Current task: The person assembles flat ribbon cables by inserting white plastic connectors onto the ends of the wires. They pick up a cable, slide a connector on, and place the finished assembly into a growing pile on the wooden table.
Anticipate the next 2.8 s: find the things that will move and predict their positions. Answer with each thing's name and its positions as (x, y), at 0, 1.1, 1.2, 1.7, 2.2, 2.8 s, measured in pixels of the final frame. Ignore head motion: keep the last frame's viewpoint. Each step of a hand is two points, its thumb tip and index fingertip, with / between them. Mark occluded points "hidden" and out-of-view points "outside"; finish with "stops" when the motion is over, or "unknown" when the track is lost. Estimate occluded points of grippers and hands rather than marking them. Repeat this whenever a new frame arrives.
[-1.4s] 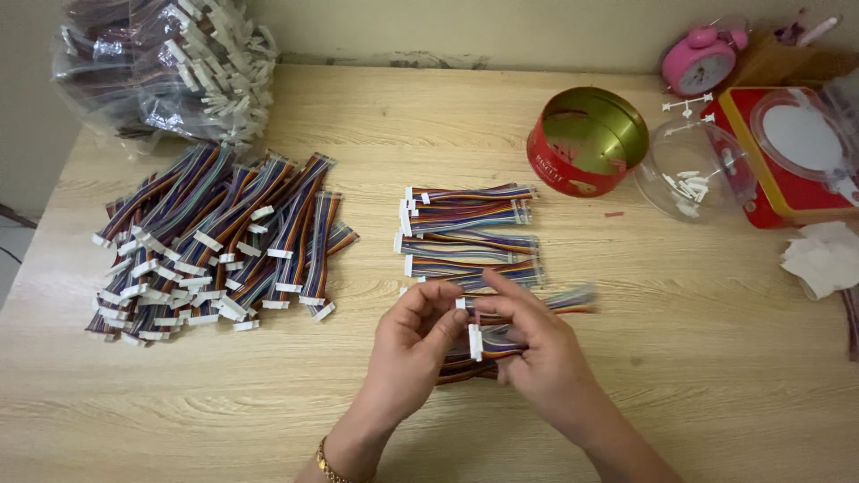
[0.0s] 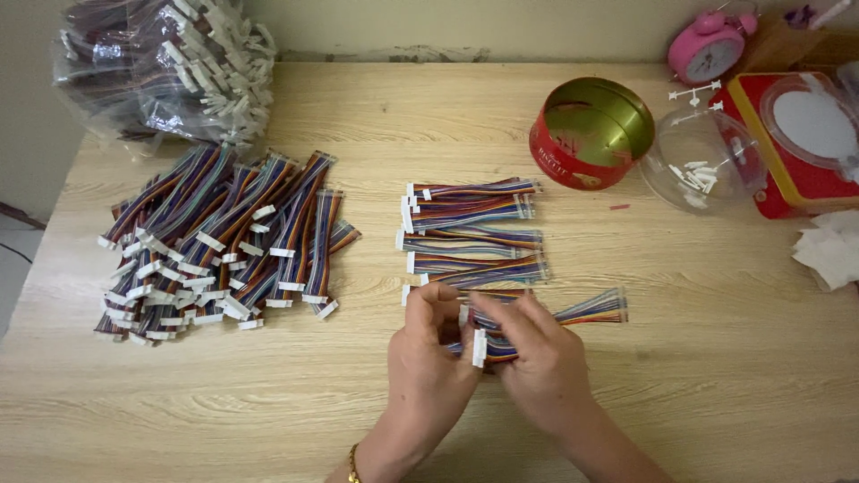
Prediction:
multicolored ribbon cable with white connector: (550, 323) (558, 330) (557, 331) (550, 324) (549, 322) (546, 304)
left hand: (472, 318)/(450, 294) (469, 323)/(469, 296) (471, 325)/(466, 295) (471, 315)/(459, 291) (468, 312)/(457, 291) (458, 309)/(465, 292)
right hand: (495, 347)/(477, 297) (504, 352)/(482, 307) (502, 352)/(481, 311) (507, 347)/(475, 302) (496, 353)/(478, 298) (513, 329)/(519, 322)

